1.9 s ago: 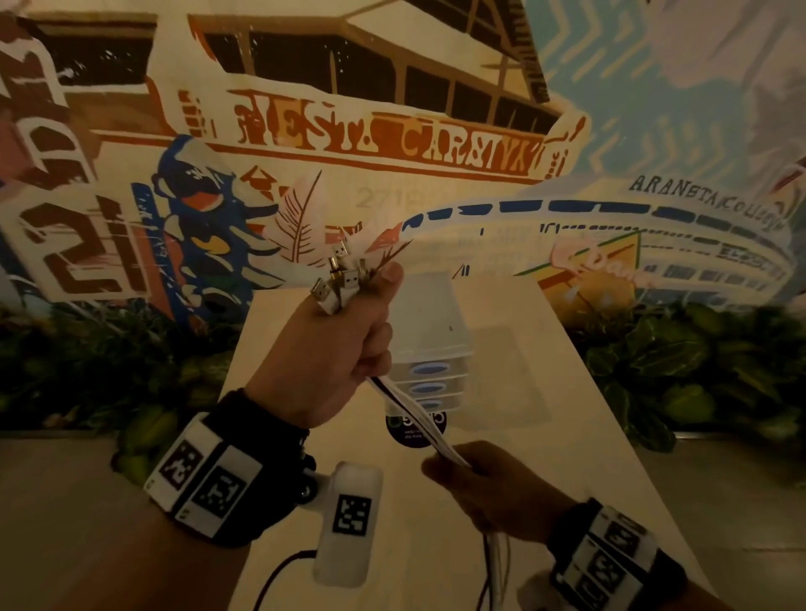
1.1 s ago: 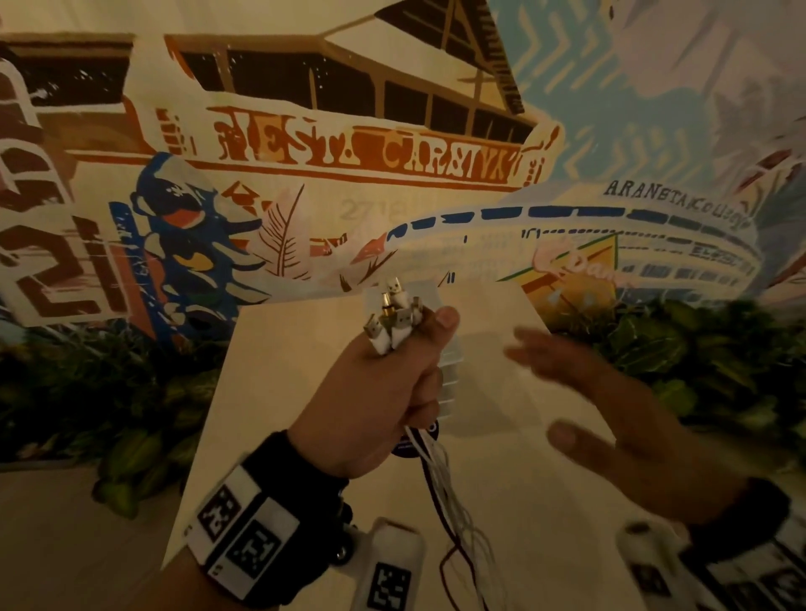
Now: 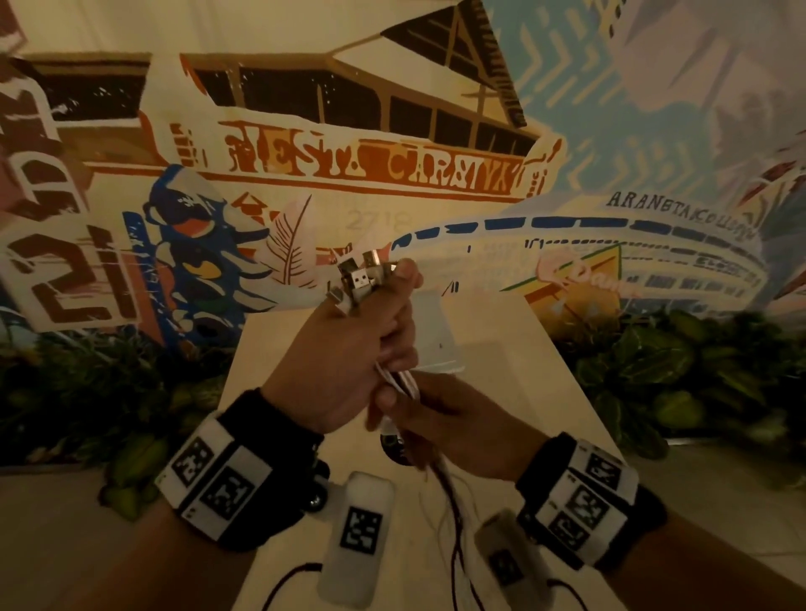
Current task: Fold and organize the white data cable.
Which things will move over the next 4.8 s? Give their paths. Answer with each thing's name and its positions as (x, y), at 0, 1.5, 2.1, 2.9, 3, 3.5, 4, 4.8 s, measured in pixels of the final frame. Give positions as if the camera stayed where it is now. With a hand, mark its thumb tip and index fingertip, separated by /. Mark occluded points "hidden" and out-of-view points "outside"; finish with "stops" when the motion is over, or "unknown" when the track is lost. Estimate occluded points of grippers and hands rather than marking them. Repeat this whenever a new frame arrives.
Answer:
bundle of white and black data cables: (388, 368) (452, 367) (427, 372) (409, 331) (403, 325) (377, 328) (431, 383) (434, 384)
left hand: (406, 269)/(412, 299) (446, 388)/(417, 388) (419, 386)/(423, 346) (474, 307)/(466, 354) (451, 298)/(460, 351) (436, 344)/(396, 348) (442, 389)/(440, 382) (421, 361)/(411, 371)
right hand: (381, 396)/(386, 430) (419, 421)/(430, 409) (418, 391)/(440, 402) (432, 408)/(438, 400) (411, 401)/(425, 405) (421, 374)/(449, 414) (448, 369)/(451, 406) (433, 392)/(465, 410)

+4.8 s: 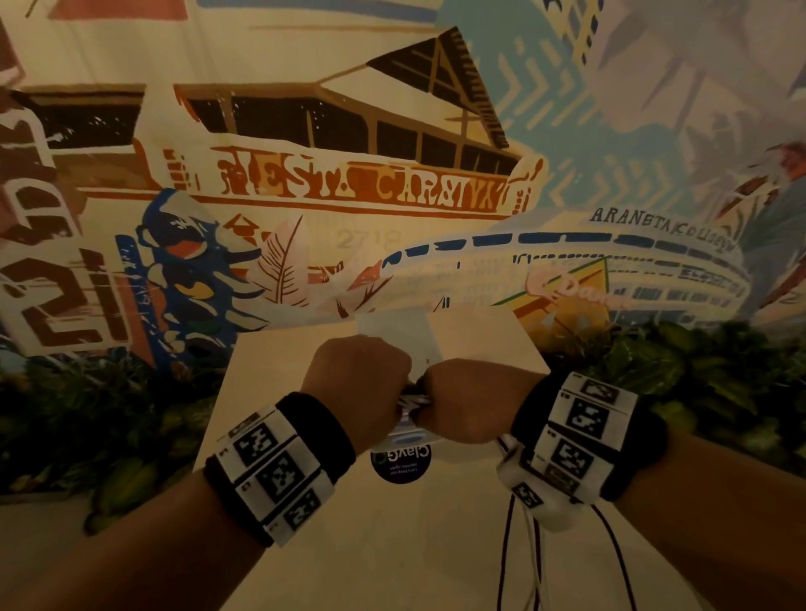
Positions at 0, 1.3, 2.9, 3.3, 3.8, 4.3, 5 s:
bundle of white and black data cables: (414, 399) (413, 350) (408, 292) (385, 347) (396, 373) (422, 379) (414, 375)
left hand: (401, 377)/(391, 386) (462, 363)/(477, 338) (459, 302)/(448, 306) (379, 361)/(409, 344) (412, 390)/(412, 378) (410, 374)/(390, 384) (424, 374)/(433, 316)
right hand: (414, 407)/(446, 424) (396, 390)/(400, 412) (405, 389)/(418, 426) (431, 357)/(442, 399) (430, 351)/(434, 387) (395, 415)/(417, 413) (402, 396)/(415, 407)

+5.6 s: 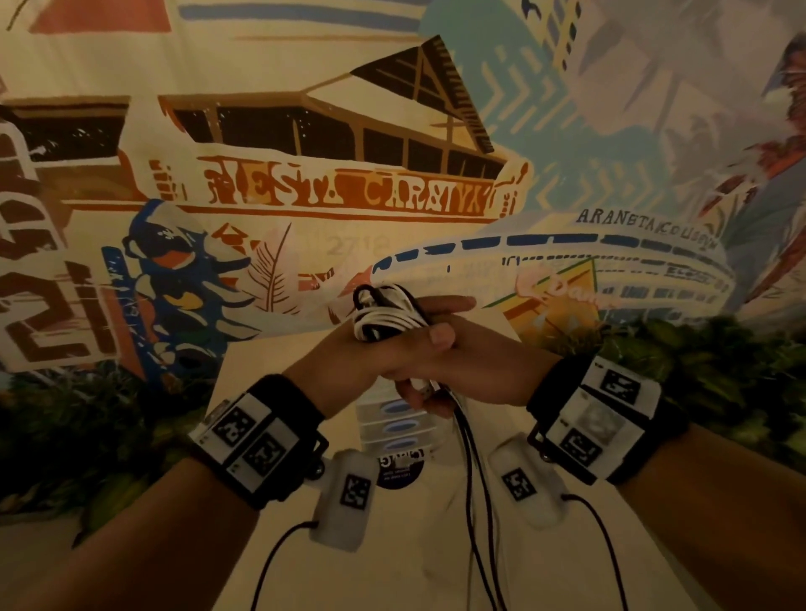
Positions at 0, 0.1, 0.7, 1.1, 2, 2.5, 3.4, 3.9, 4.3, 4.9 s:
bundle of white and black data cables: (388, 317) (392, 312) (371, 292) (415, 361) (442, 372) (418, 352) (354, 284) (378, 287) (375, 306) (416, 399)
left hand: (453, 329)/(470, 297) (458, 325)/(470, 293) (408, 318)/(414, 316) (435, 384)/(414, 380) (436, 382)/(406, 387) (421, 402)/(422, 290) (409, 274)/(409, 294) (434, 279)/(436, 301) (442, 326)/(431, 326) (428, 395)/(442, 381)
right hand: (382, 354)/(394, 378) (384, 355)/(392, 374) (427, 353)/(426, 399) (443, 362)/(436, 406) (410, 417)/(427, 420) (418, 384)/(456, 396) (406, 398)/(431, 434) (370, 420)/(363, 388) (373, 394)/(361, 403) (443, 368)/(457, 396)

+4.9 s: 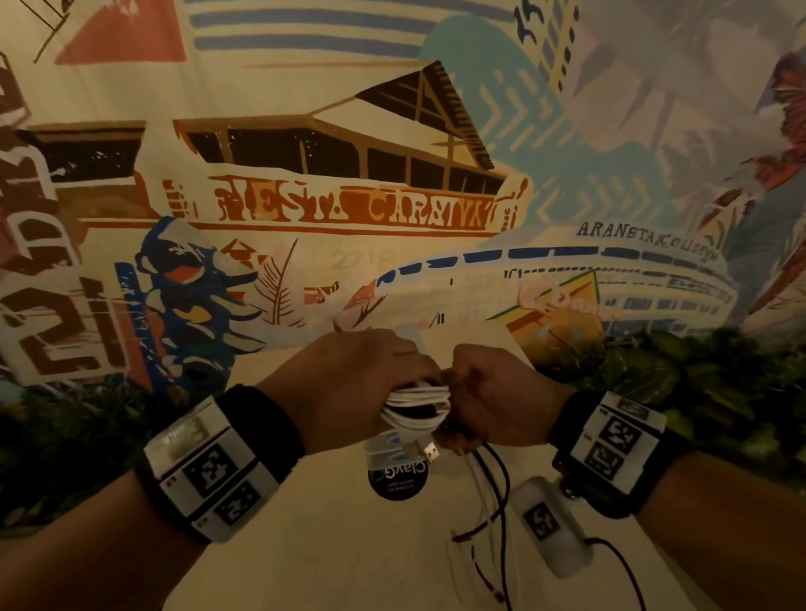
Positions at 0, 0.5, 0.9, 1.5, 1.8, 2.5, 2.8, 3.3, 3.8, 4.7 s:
bundle of white and black data cables: (417, 407) (438, 400) (427, 408) (420, 371) (410, 379) (386, 339) (413, 389) (416, 400) (422, 408) (432, 356)
left hand: (428, 403)/(441, 390) (438, 403)/(435, 393) (414, 402)/(401, 414) (417, 417)/(418, 340) (451, 401)/(468, 360) (425, 368)/(415, 340) (424, 420)/(403, 406) (419, 419)/(401, 398) (419, 405)/(402, 410) (426, 440)/(453, 360)
right hand: (442, 378)/(455, 404) (406, 445)/(399, 438) (402, 449)/(410, 435) (411, 404)/(403, 400) (400, 429)/(375, 407) (416, 407)/(437, 439) (437, 399)/(461, 434) (436, 391)/(438, 427) (412, 452)/(426, 435) (421, 395)/(419, 402)

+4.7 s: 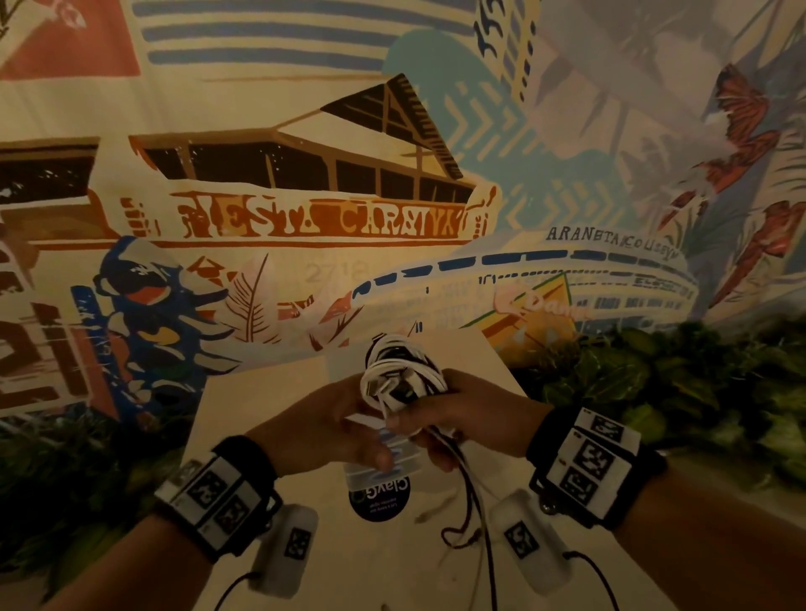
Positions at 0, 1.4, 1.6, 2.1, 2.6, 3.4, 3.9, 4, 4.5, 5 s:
bundle of white and black data cables: (402, 380) (387, 387) (391, 406) (412, 406) (404, 428) (388, 371) (377, 329) (376, 332) (406, 389) (398, 408)
left hand: (399, 469)/(424, 383) (397, 402)/(387, 395) (399, 411)/(395, 398) (416, 411)/(391, 415) (402, 411)/(381, 424) (432, 396)/(463, 357) (417, 346)/(425, 338) (418, 352)/(415, 333) (418, 416)/(413, 386) (409, 431)/(399, 404)
right hand: (392, 423)/(390, 429) (407, 357)/(406, 418) (401, 330)/(407, 425) (384, 461)/(394, 448) (385, 466)/(392, 451) (381, 444)/(352, 410) (364, 392)/(366, 441) (371, 394)/(380, 443) (409, 347)/(398, 436) (416, 323)/(394, 439)

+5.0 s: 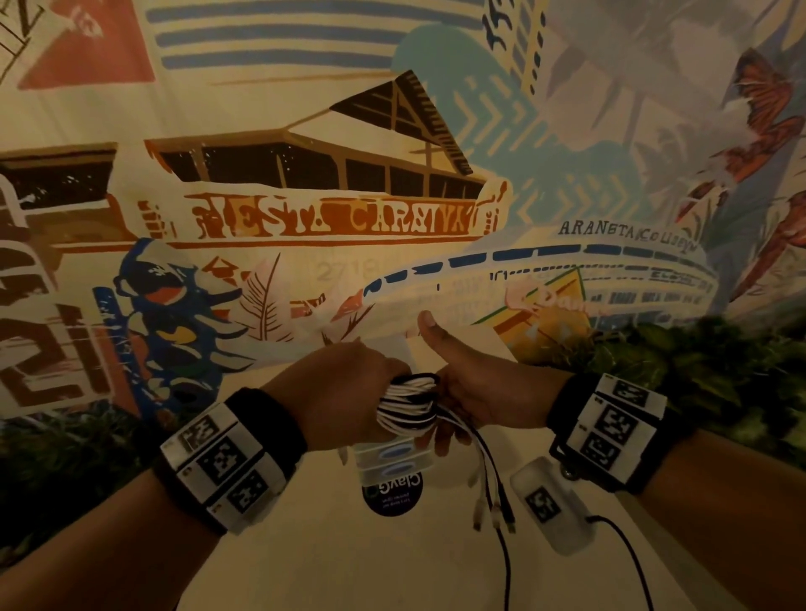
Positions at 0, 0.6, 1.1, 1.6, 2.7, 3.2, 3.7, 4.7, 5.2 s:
bundle of white and black data cables: (409, 403) (411, 405) (407, 365) (412, 349) (399, 373) (365, 311) (430, 371) (437, 386) (435, 386)
left hand: (421, 426)/(411, 399) (413, 396)/(400, 401) (410, 407)/(420, 355) (429, 410)/(418, 359) (447, 376)/(453, 348) (407, 305)/(406, 279) (431, 386)/(432, 368) (439, 387)/(427, 377) (433, 408)/(430, 360)
right hand: (426, 319)/(406, 433) (391, 440)/(409, 426) (400, 408)/(411, 415) (401, 399)/(385, 385) (402, 420)/(374, 419) (401, 401)/(411, 440) (442, 368)/(448, 390) (417, 429)/(424, 425) (427, 423)/(417, 411)

